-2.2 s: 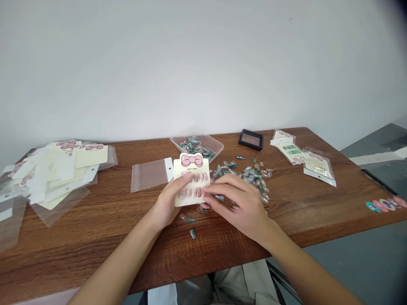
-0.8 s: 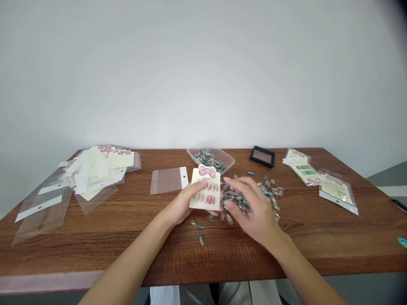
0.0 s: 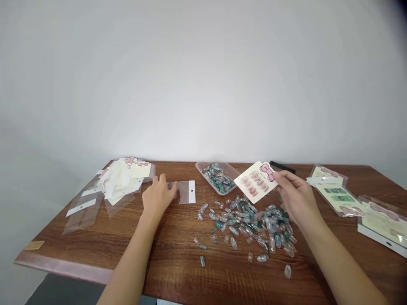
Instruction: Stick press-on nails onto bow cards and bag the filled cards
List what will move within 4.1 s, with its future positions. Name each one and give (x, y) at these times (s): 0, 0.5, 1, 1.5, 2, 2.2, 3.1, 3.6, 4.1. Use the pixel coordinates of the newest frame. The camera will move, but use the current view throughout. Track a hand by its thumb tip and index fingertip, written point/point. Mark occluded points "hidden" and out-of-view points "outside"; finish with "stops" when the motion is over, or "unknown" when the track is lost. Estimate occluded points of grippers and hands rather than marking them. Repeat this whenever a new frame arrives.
bow card with pink press-on nails: (256, 182) (254, 184) (217, 239) (170, 238) (171, 238) (173, 223) (238, 162) (229, 161) (250, 148)
clear plastic bag with white header: (180, 192) (180, 192) (177, 197) (175, 190) (172, 190) (164, 190) (227, 139) (216, 147) (219, 152)
left hand: (175, 181)/(168, 179) (168, 185)/(164, 188) (167, 188)/(163, 183) (164, 186)/(161, 181) (158, 185)/(160, 182) (155, 178)/(159, 180) (190, 122)/(212, 134) (218, 129)/(223, 133) (226, 136)/(227, 140)
right hand: (272, 174)/(271, 180) (273, 177)/(271, 184) (228, 201)/(225, 212) (167, 212)/(167, 222) (167, 213)/(170, 222) (174, 196)/(176, 206) (249, 134)/(250, 152) (236, 140)/(237, 154) (271, 125)/(265, 137)

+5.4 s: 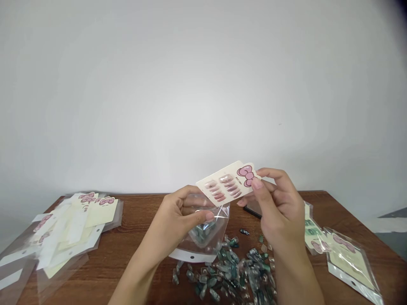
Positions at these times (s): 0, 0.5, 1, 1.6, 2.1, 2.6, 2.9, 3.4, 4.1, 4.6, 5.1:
bow card with pink press-on nails: (227, 184) (223, 184) (223, 189) (223, 189) (230, 181) (227, 181) (230, 184) (245, 190) (259, 187) (268, 199) (221, 244)
clear plastic bag with white header: (203, 229) (198, 227) (198, 228) (204, 234) (218, 226) (227, 236) (237, 243) (238, 235) (241, 239) (215, 232) (207, 226)
left hand: (214, 215)/(208, 199) (203, 193)/(214, 197) (199, 188)/(203, 207) (198, 187)/(216, 187) (208, 193)/(226, 185) (215, 194)/(242, 187) (230, 213)/(244, 191) (261, 243)/(251, 192) (253, 236)/(255, 201) (221, 210)/(230, 186) (206, 211)/(214, 177)
right hand: (255, 179)/(254, 177) (251, 180)/(250, 177) (250, 182)/(248, 179) (248, 178)/(246, 176) (255, 174)/(254, 173) (251, 175)/(250, 174) (251, 174)/(250, 173) (264, 177)/(261, 178) (281, 179)/(277, 179) (289, 180)/(283, 180) (236, 207)/(235, 219)

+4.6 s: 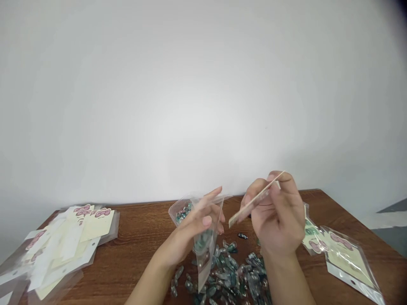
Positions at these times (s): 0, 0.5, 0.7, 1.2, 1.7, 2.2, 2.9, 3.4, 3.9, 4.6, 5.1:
bow card with pink press-on nails: (254, 202) (210, 249) (209, 246) (203, 241) (201, 239) (198, 238) (189, 241) (186, 250) (186, 265) (196, 275) (203, 284)
clear plastic bag with white header: (207, 237) (200, 232) (199, 222) (191, 227) (193, 211) (191, 214) (189, 219) (185, 227) (183, 221) (188, 219) (189, 219)
left hand: (211, 215)/(221, 191) (199, 217)/(206, 183) (199, 220)/(207, 182) (198, 208)/(205, 188) (189, 187)/(199, 177) (194, 191)/(201, 181) (196, 197)/(207, 187) (193, 203)/(205, 192) (180, 220)/(202, 195) (195, 237)/(209, 203) (191, 239)/(205, 200)
right hand: (272, 182)/(266, 182) (224, 211)/(224, 223) (223, 212)/(222, 223) (213, 216)/(213, 227) (210, 219)/(210, 228) (205, 221)/(203, 229) (199, 226)/(199, 237) (196, 233)/(197, 244) (198, 241)/(194, 252) (205, 250)/(201, 257) (211, 255)/(207, 271)

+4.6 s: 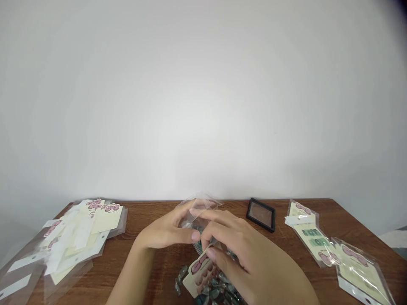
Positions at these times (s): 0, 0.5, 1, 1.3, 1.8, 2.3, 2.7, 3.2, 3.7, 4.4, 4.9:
bow card with pink press-on nails: (202, 274) (209, 283) (212, 282) (231, 281) (255, 181) (228, 193) (223, 198) (217, 207) (210, 214) (208, 215) (205, 218)
clear plastic bag with white header: (195, 219) (196, 219) (198, 220) (190, 226) (185, 226) (182, 228) (182, 228) (185, 232) (186, 235) (187, 234) (189, 229)
left hand: (201, 237)/(215, 205) (198, 239)/(212, 201) (194, 236)/(214, 202) (184, 232)/(215, 204) (173, 224)/(213, 203) (169, 222)/(207, 213) (170, 227)/(212, 215) (180, 233)/(221, 223) (182, 232)/(221, 238) (182, 232)/(222, 239) (183, 225)/(219, 232)
right hand: (211, 250)/(207, 256) (217, 256)/(212, 271) (219, 255)/(217, 264) (242, 244)/(238, 255) (276, 180)/(275, 179) (257, 189)/(258, 189) (255, 192)/(254, 192) (245, 193)/(243, 195) (234, 200)/(230, 199) (233, 202)/(229, 201) (229, 211)/(218, 196)

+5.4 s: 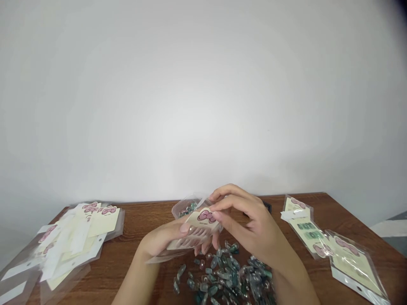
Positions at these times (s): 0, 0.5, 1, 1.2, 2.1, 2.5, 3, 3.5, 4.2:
bow card with pink press-on nails: (196, 231) (215, 231) (212, 196) (209, 199) (208, 203) stops
clear plastic bag with white header: (186, 236) (205, 241) (208, 198) (206, 200) (207, 204) stops
left hand: (190, 226)/(217, 236) (200, 198)/(241, 236) (187, 190)/(197, 185) (185, 190)/(196, 186) (189, 193)/(200, 191) stops
right hand: (219, 213)/(211, 217) (228, 211)/(235, 225) (228, 190)/(228, 201) (226, 197)/(222, 200) (221, 207)/(215, 213) stops

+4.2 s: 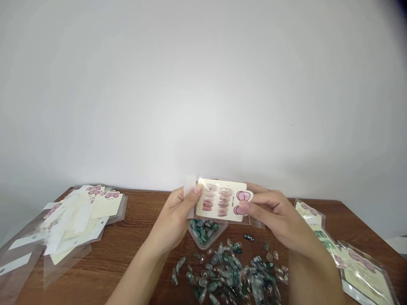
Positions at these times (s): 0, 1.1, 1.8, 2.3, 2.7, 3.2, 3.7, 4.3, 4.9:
bow card with pink press-on nails: (223, 200) (216, 195) (215, 195) (215, 192) (212, 221) (209, 235) (215, 242) (219, 253) (213, 249)
clear plastic bag with white header: (220, 200) (214, 197) (212, 196) (209, 196) (204, 229) (206, 245) (214, 254) (216, 267) (211, 263)
left hand: (201, 187)/(215, 185) (201, 192)/(205, 176) (197, 189)/(204, 179) (198, 190)/(202, 177) (188, 200)/(199, 182) (213, 206)/(224, 206) (212, 203)/(225, 212) (202, 206)/(218, 198) (211, 207)/(223, 197)
right hand: (238, 205)/(228, 208) (259, 194)/(250, 192) (263, 190)/(257, 184) (236, 199)/(230, 191) (234, 209)/(222, 201) (227, 210)/(220, 195) (226, 206)/(218, 204) (230, 214)/(217, 214) (230, 223)/(214, 210)

